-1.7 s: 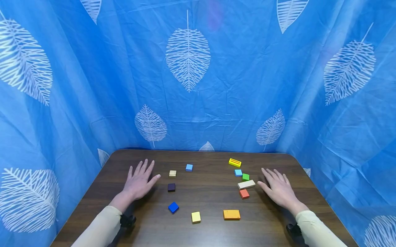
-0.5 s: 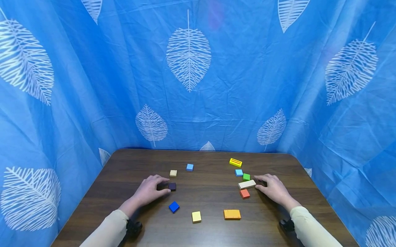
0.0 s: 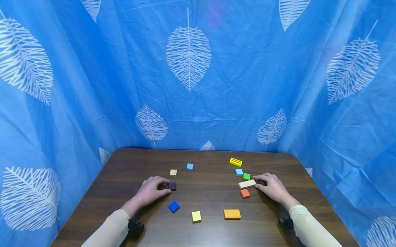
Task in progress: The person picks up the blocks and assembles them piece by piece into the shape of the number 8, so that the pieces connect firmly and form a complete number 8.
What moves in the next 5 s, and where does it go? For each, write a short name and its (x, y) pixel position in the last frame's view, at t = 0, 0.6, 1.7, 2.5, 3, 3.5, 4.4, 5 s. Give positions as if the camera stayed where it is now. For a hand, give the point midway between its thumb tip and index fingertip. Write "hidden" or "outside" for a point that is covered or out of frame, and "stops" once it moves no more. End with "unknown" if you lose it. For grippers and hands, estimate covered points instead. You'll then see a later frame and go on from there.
long cream block: (247, 184) (247, 184) (246, 183) (216, 183) (211, 183) stops
right hand: (256, 183) (255, 184) (255, 184) (225, 184) (219, 185) stops

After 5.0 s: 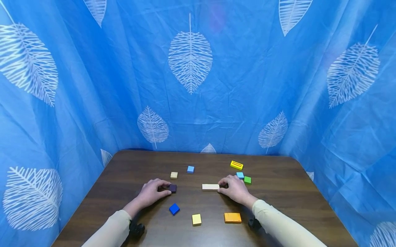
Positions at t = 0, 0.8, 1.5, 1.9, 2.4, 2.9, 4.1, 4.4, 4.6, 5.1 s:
dark purple square block: (173, 188) (179, 183) (196, 179) (197, 179) (198, 180) stops
left hand: (172, 189) (179, 184) (195, 181) (197, 181) (197, 183) (198, 183) (198, 184) (198, 181) (195, 182) (183, 186)

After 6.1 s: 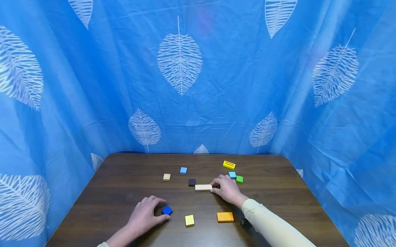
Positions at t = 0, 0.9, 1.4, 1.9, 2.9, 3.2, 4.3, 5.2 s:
dark blue square block: (167, 211) (167, 209) (167, 208) (173, 201) (194, 194) stops
left hand: (169, 212) (166, 213) (165, 213) (172, 204) (192, 197) stops

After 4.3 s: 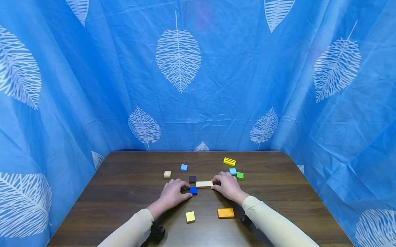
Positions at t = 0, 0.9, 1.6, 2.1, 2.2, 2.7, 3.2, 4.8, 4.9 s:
right hand: (213, 186) (213, 186) (214, 186) (223, 178) (227, 176) (238, 181) (240, 189) (242, 194) (241, 194)

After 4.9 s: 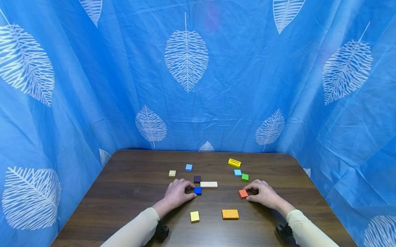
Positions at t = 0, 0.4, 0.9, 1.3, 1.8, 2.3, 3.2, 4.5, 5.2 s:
red square block: (243, 193) (243, 193) (243, 194) (242, 193) (232, 187) (223, 179) (219, 178) stops
right hand: (246, 195) (247, 196) (247, 196) (245, 195) (236, 189) (227, 181) (223, 181) stops

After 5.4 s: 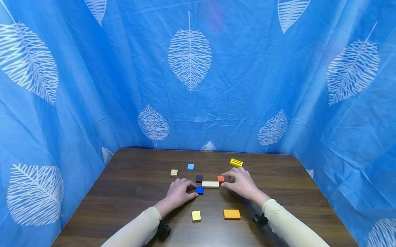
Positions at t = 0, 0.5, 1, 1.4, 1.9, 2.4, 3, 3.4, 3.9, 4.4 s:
pale yellow square block: (196, 216) (196, 216) (196, 216) (196, 216) (196, 215) (196, 215) (212, 197) (220, 190) stops
right hand: (223, 182) (207, 203) (199, 217) (200, 218) (201, 219) (201, 218) (216, 200) (224, 194) stops

